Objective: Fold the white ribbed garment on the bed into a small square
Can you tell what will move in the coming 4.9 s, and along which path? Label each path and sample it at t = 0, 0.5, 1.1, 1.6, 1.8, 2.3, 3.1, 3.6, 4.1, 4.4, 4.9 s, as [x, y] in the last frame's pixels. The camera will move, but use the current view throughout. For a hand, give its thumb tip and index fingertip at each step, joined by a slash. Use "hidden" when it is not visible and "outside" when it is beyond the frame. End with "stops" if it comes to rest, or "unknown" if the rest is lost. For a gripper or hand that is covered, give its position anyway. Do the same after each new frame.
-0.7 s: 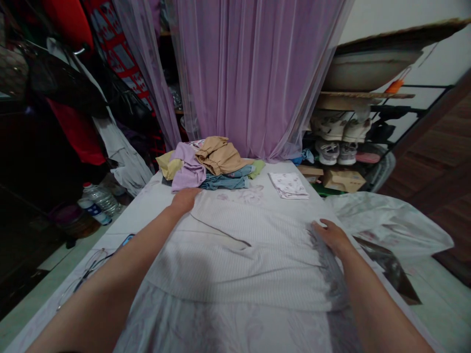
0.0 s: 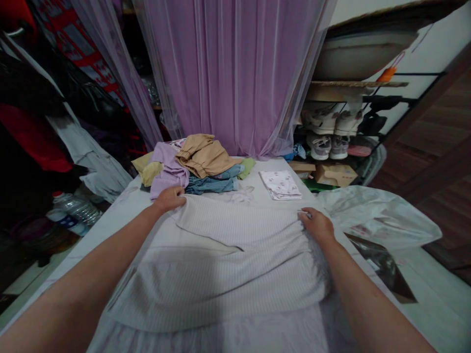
white ribbed pants: [239, 255] [234, 257] [224, 258] [229, 253] stops
left hand: [182, 199]/[183, 199] [171, 200]/[164, 199] [198, 214]/[196, 204] [183, 210]/[179, 200] [177, 209]/[173, 201] [172, 211]/[172, 205] [173, 213]/[170, 205] [151, 208]/[145, 209] [159, 206]/[159, 204] [151, 204]/[152, 209] [154, 201]/[144, 191]
right hand: [301, 212]/[301, 210] [297, 207]/[299, 205] [206, 220]/[207, 208] [275, 219]/[277, 210] [279, 218]/[279, 211] [286, 219]/[284, 216] [242, 223]/[243, 211] [267, 220]/[269, 210] stops

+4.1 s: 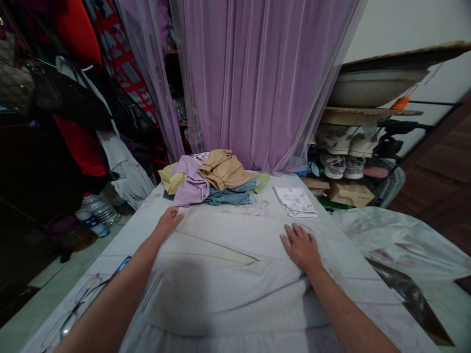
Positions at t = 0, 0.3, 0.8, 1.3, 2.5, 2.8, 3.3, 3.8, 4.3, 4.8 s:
left hand: [182, 214]/[182, 211] [176, 212]/[175, 216] [178, 208]/[170, 199] [200, 196]/[183, 180] [180, 216]/[172, 216] [179, 212]/[175, 210] [183, 213]/[185, 206] [202, 222]/[197, 211] [198, 221]/[194, 212] [190, 226]/[185, 217]
right hand: [284, 237]/[286, 227] [284, 237]/[286, 227] [284, 237]/[286, 227] [284, 238]/[286, 228] [284, 236]/[286, 227] [284, 236]/[286, 227] [284, 236]/[286, 226] [294, 232]/[296, 224] [294, 241]/[296, 232] [305, 244]/[303, 245]

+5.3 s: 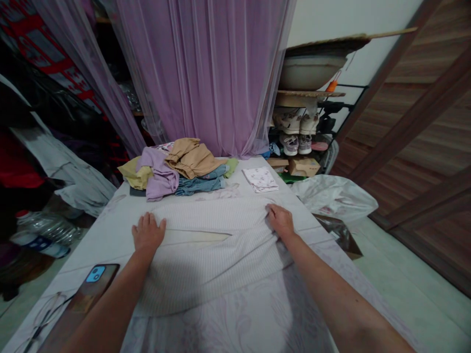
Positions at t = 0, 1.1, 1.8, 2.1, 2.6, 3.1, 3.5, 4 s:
white ribbed pants: [222, 243] [221, 243] [224, 244] [224, 243] [226, 245] [233, 245] [227, 243] [228, 244]
left hand: [162, 221]/[153, 214] [233, 224]/[235, 218] [282, 243]/[281, 231] [258, 219]/[259, 215] [252, 209]/[248, 200] [264, 208]/[262, 201] [264, 206]/[265, 199] [256, 211]/[256, 202]
right hand: [271, 212]/[266, 206] [255, 198]/[254, 198] [253, 193]/[253, 193] [274, 202]/[272, 198] [277, 211]/[280, 213] [279, 210]/[285, 203] [273, 208]/[269, 209] [273, 211]/[269, 212]

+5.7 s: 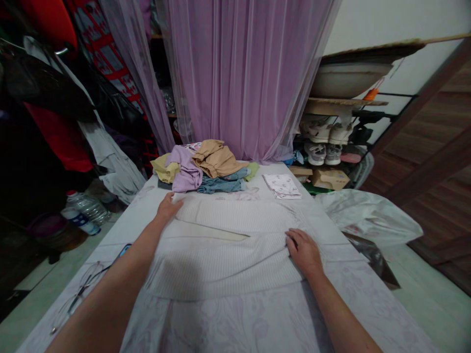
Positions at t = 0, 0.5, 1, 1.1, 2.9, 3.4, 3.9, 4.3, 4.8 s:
white ribbed pants: [237, 242] [238, 242] [240, 243] [240, 243] [243, 222] [237, 211] [235, 213] [239, 210] [247, 235]
left hand: [179, 201]/[173, 195] [186, 229]/[188, 227] [179, 258]/[180, 252] [177, 258]/[178, 250] [184, 206]/[179, 210] [174, 196]/[170, 202] unknown
right hand: [288, 238]/[285, 234] [292, 238]/[287, 232] [321, 249]/[313, 245] [322, 252]/[314, 246] [305, 220]/[304, 219] [295, 203]/[299, 201] [293, 210]/[304, 211] [297, 206]/[301, 207] [311, 228]/[311, 222]

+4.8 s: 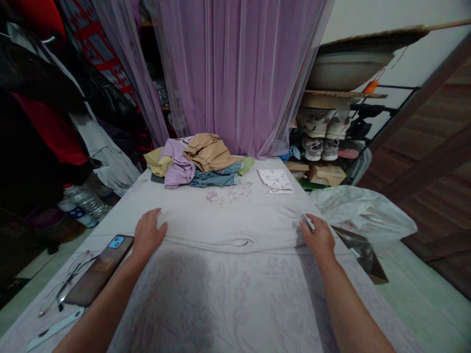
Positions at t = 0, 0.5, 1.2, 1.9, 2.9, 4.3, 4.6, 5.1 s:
left hand: [167, 222]/[164, 212] [245, 246]/[246, 243] [244, 239]/[245, 238] [246, 248]/[249, 247] [247, 259]/[252, 258] [251, 261]/[254, 260] [236, 228]/[239, 229] [226, 216]/[227, 211]
right hand: [299, 222]/[300, 216] [261, 243]/[255, 242] [284, 235]/[279, 229] [307, 231]/[309, 226] [315, 232]/[311, 235] [274, 235]/[268, 227] [285, 222]/[280, 215] [289, 224]/[286, 224]

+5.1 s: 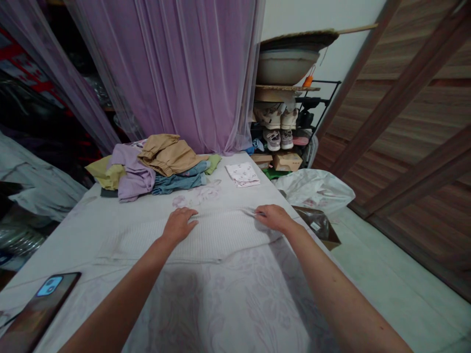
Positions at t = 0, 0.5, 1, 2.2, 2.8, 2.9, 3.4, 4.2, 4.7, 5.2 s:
left hand: [195, 221]/[196, 216] [193, 222]/[191, 224] [192, 217]/[193, 217] [144, 226]/[138, 227] [115, 239]/[107, 246] [116, 241]/[106, 250] [107, 242]/[99, 251] [134, 250]/[137, 235] [172, 248]/[169, 232] [202, 248]/[193, 229]
right hand: [257, 215]/[255, 215] [257, 209]/[255, 210] [253, 210]/[256, 212] [234, 230]/[230, 224] [215, 260]/[217, 258] [216, 262]/[215, 259] [217, 259]/[214, 260] [215, 262]/[214, 263] [219, 254]/[216, 257] [226, 238]/[225, 224]

